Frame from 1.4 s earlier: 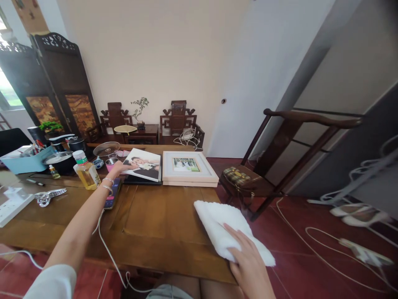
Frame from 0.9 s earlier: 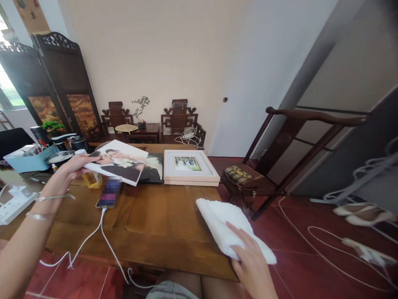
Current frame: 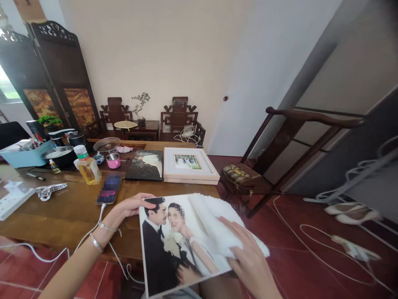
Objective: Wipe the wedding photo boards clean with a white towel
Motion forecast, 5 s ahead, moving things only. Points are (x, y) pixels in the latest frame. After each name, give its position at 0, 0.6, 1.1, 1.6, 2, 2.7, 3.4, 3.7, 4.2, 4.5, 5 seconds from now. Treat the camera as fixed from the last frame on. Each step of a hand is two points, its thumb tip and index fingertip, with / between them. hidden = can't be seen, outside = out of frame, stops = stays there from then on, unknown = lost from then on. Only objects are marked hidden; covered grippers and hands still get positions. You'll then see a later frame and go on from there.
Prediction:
white wedding photo board: (180, 238) (175, 216) (178, 215) (179, 215) (178, 215) (179, 216) (176, 212) stops
folded white towel: (224, 226) (222, 223) (216, 203) (205, 201) (201, 203) (200, 197) (203, 232) (199, 196) (201, 239) (200, 214) (200, 210)
left hand: (156, 207)/(160, 201) (159, 196)/(154, 188) (158, 208)/(158, 196) stops
right hand: (235, 249)/(230, 260) (220, 247)/(208, 247) (223, 223)/(209, 215) (200, 211)/(190, 204) (201, 223)/(189, 219) (198, 211)/(188, 206) (212, 268)/(195, 266) (196, 209)/(186, 204) (207, 275)/(200, 283) (204, 236)/(190, 234) (198, 233)/(190, 234)

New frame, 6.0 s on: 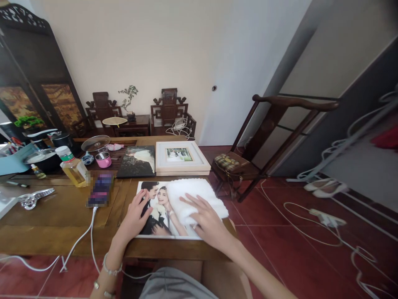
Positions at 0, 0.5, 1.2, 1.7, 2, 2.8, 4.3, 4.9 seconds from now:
folded white towel: (194, 201) (193, 197) (188, 188) stops
right hand: (200, 225)/(189, 225) (199, 217)/(188, 217) (184, 204)/(177, 202) (185, 204)/(178, 202) (185, 205)/(178, 203) (183, 205)/(175, 204) (185, 205)/(177, 204) (184, 205)/(179, 204)

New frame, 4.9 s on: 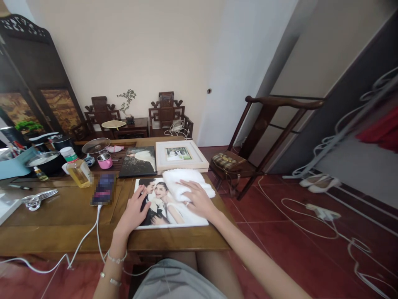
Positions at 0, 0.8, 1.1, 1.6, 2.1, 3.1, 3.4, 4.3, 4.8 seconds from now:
folded white towel: (187, 184) (188, 186) (189, 188) (195, 204) (187, 183) (184, 217) (175, 183) (171, 194) (181, 184)
right hand: (186, 200)/(180, 199) (187, 202)/(181, 201) (189, 205)/(184, 206) (198, 228)/(189, 230) (182, 196)/(176, 194) (183, 245)/(176, 246) (164, 197)/(162, 194) (161, 211)/(157, 207) (171, 196)/(169, 193)

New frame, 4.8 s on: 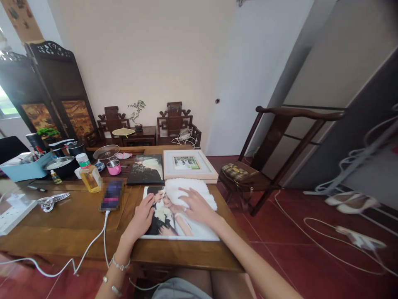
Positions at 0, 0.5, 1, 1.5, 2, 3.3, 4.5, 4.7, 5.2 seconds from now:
folded white towel: (189, 194) (190, 224) (180, 207) (199, 218) hidden (196, 199) (202, 217) (199, 204) (192, 231)
right hand: (179, 205)/(177, 202) (190, 253)/(183, 254) (169, 227)/(165, 222) (192, 238)/(189, 238) unknown

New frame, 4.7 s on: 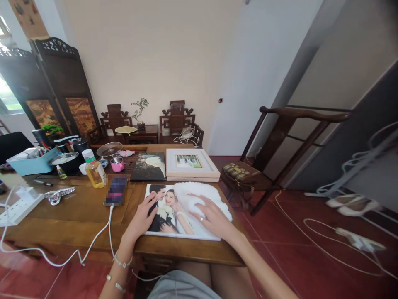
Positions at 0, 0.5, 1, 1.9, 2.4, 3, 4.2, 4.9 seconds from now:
folded white towel: (201, 201) (194, 226) (196, 203) (204, 223) (196, 191) (199, 201) (194, 192) (197, 199)
right hand: (193, 213)/(192, 213) (191, 253)/(186, 254) (203, 222)/(190, 224) (212, 254)/(202, 257) (194, 207)/(185, 203) (196, 217)/(186, 216) (184, 202)/(182, 200) (187, 211)/(185, 209)

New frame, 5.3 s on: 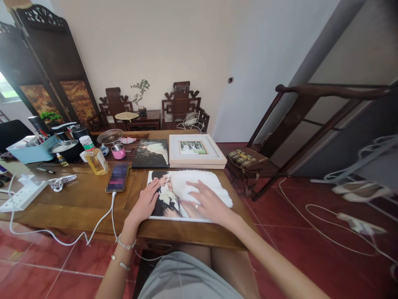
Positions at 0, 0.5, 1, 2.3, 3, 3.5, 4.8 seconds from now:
folded white towel: (200, 189) (202, 194) (201, 179) (193, 213) (187, 190) (200, 194) (166, 173)
right hand: (189, 201)/(187, 201) (192, 210)/(191, 209) (188, 186)/(189, 188) (184, 234)/(178, 235) (175, 202)/(172, 200) (187, 204)/(185, 201) (157, 174)/(157, 178)

